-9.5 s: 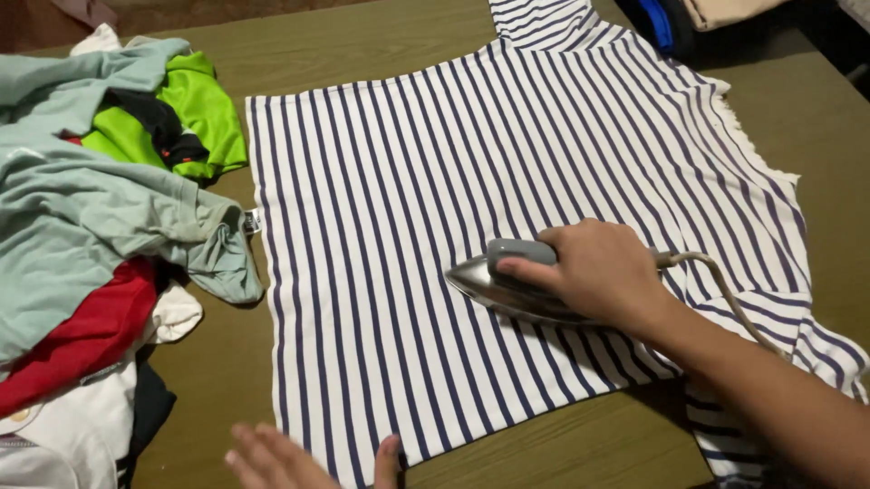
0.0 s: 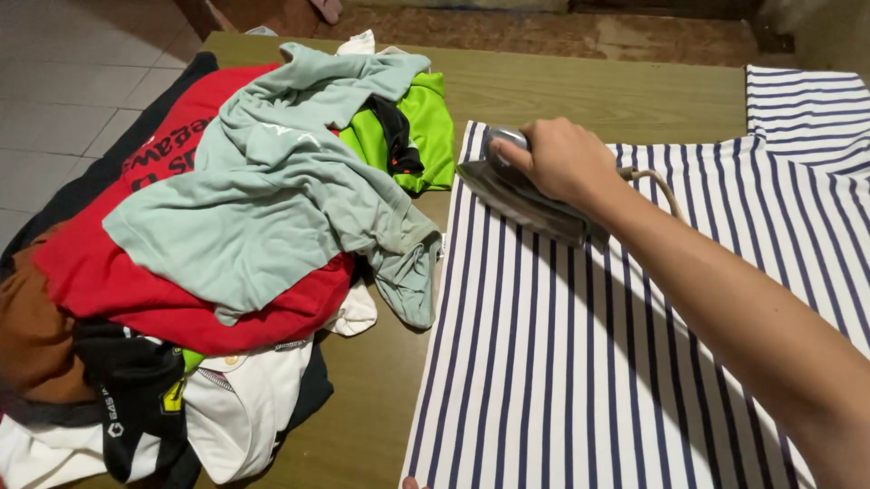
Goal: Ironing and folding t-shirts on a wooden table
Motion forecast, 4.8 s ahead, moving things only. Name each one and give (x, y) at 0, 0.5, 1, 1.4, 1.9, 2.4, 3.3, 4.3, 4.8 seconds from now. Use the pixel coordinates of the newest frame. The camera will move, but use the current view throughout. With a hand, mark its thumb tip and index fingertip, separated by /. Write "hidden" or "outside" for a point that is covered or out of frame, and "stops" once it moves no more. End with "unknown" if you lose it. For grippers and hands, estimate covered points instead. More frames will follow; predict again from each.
grey clothes iron: (527, 186) (531, 156) (541, 269) outside (495, 445) (536, 325) (538, 253) (548, 194) (603, 247)
right hand: (491, 148)/(525, 164) (502, 95)/(543, 123) (519, 229)/(530, 236) outside/(491, 486) (467, 440)/(507, 428) (498, 281)/(530, 291) (501, 215)/(540, 230) (514, 142)/(547, 169) (568, 207)/(598, 226)

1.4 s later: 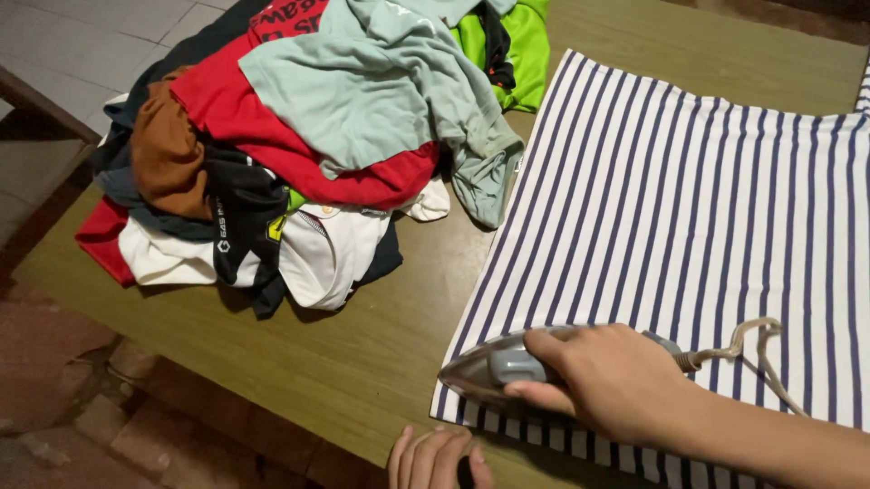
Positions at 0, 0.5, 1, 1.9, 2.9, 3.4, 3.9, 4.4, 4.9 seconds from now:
grey clothes iron: (537, 374) (549, 330) (607, 238) (622, 176) (638, 130) (686, 184) (791, 229) (869, 400) (866, 377)
white and navy striped t-shirt: (720, 278) (720, 278) (720, 278) (720, 278) (720, 278) (720, 278) (720, 278) (758, 333) (731, 326)
left hand: (473, 445)/(470, 434) (490, 443)/(474, 403) (482, 446)/(473, 407) unknown
right hand: (508, 392)/(538, 363) (529, 317)/(560, 322) (583, 190)/(606, 210) (598, 131)/(628, 157) (620, 69)/(644, 105) (663, 137)/(684, 165) (818, 213)/(827, 223) (833, 410)/(857, 390) (850, 382)/(850, 378)

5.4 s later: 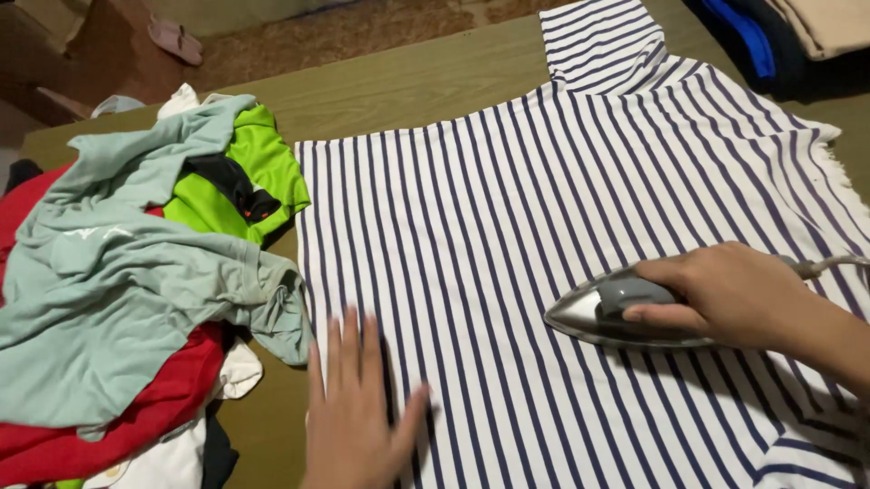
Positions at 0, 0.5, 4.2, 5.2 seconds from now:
grey clothes iron: (636, 306) (559, 289) (723, 304) outside
left hand: (422, 384)/(370, 313) outside/(342, 447) outside/(711, 472) outside
right hand: (631, 316)/(639, 288) (533, 281)/(554, 278) (691, 287)/(715, 283) outside

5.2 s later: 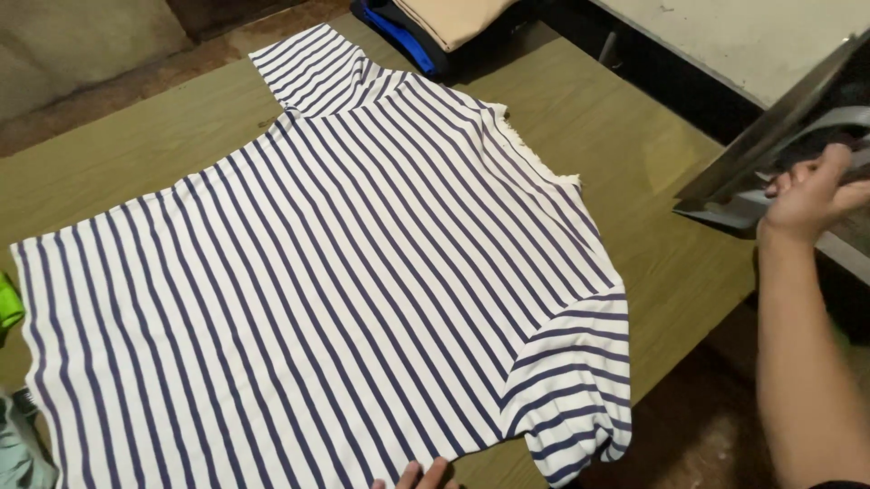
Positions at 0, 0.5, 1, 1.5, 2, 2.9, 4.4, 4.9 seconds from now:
grey clothes iron: (775, 156) hidden hidden hidden hidden (700, 188) stops
white and navy striped t-shirt: (333, 299) (333, 299) (333, 299) (378, 265) (388, 260) (416, 295) (422, 334) (416, 348)

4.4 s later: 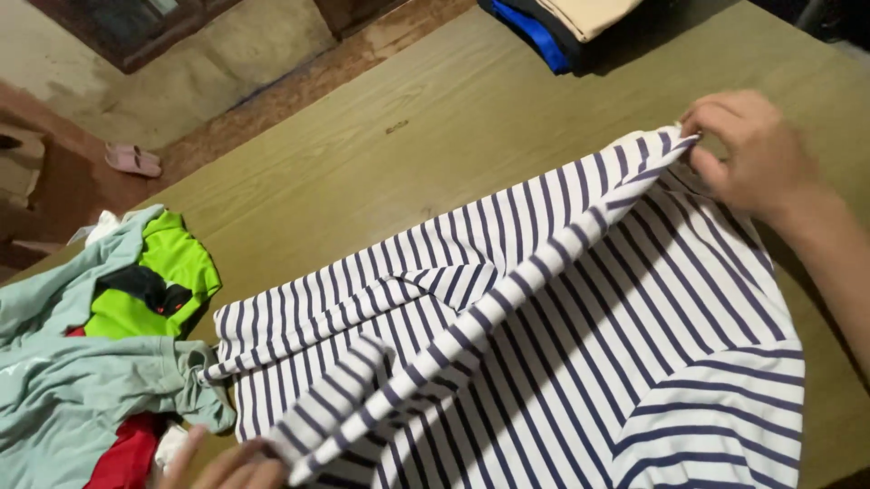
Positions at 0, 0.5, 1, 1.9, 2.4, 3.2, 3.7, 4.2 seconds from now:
white and navy striped t-shirt: (523, 346) (515, 363) (535, 346) (508, 345) (507, 342) (514, 338) (513, 341) (503, 330)

